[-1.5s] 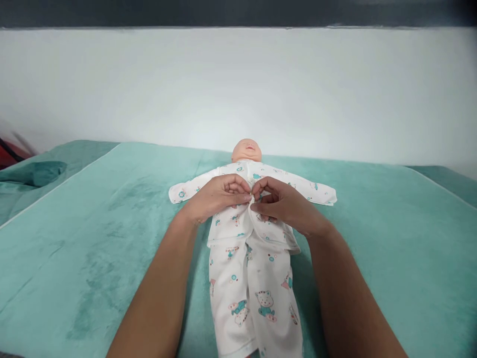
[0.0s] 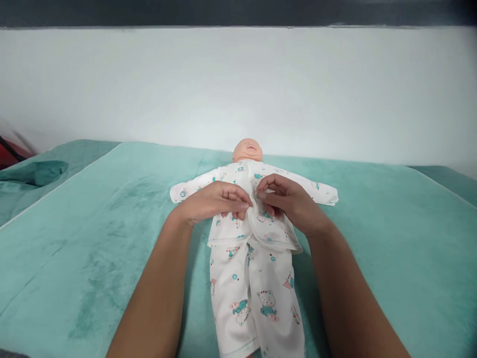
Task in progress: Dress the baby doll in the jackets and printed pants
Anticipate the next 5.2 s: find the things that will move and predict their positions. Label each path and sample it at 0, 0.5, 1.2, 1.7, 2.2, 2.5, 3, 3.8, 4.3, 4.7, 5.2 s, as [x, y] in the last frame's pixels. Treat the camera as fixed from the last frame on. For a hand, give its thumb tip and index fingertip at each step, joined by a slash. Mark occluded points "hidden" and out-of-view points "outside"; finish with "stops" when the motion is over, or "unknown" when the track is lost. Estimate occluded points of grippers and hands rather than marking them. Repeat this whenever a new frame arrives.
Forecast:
white printed baby pants: [253, 295] [253, 295] [253, 295] [253, 295] [253, 295] [253, 295] [253, 295] [261, 307] [258, 301] [255, 300] [256, 297]
left hand: [250, 208]/[253, 209] [240, 189]/[253, 192] [239, 189]/[248, 191] [242, 188]/[251, 192] [249, 185]/[252, 180] [226, 204]/[232, 203] [214, 271]/[221, 266] outside outside outside outside
right hand: [259, 194]/[261, 193] [258, 185]/[255, 170] [265, 183]/[261, 170] [255, 187]/[257, 170] [260, 190]/[263, 174] [268, 227]/[281, 199] [293, 294]/[294, 255] outside outside outside outside

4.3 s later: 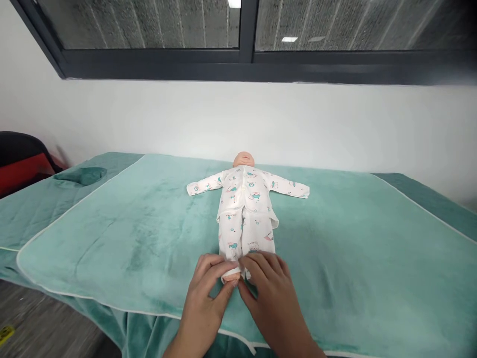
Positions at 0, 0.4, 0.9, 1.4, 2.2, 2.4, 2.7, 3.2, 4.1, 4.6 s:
left hand: [234, 277]/[238, 269] [226, 280]/[232, 270] [230, 285]/[237, 280] [224, 284]/[229, 283] [230, 282]/[235, 274] [230, 283]/[237, 278] [227, 289]/[242, 285] [196, 207]/[193, 197] [184, 192]/[189, 178] [194, 198]/[188, 186]
right hand: [245, 276]/[239, 267] [247, 287]/[238, 289] [268, 285]/[265, 285] [266, 290]/[263, 291] [262, 284]/[253, 269] [262, 285]/[253, 269] [268, 287]/[257, 274] [288, 211]/[289, 203] [301, 184]/[306, 178] [287, 196]/[294, 184]

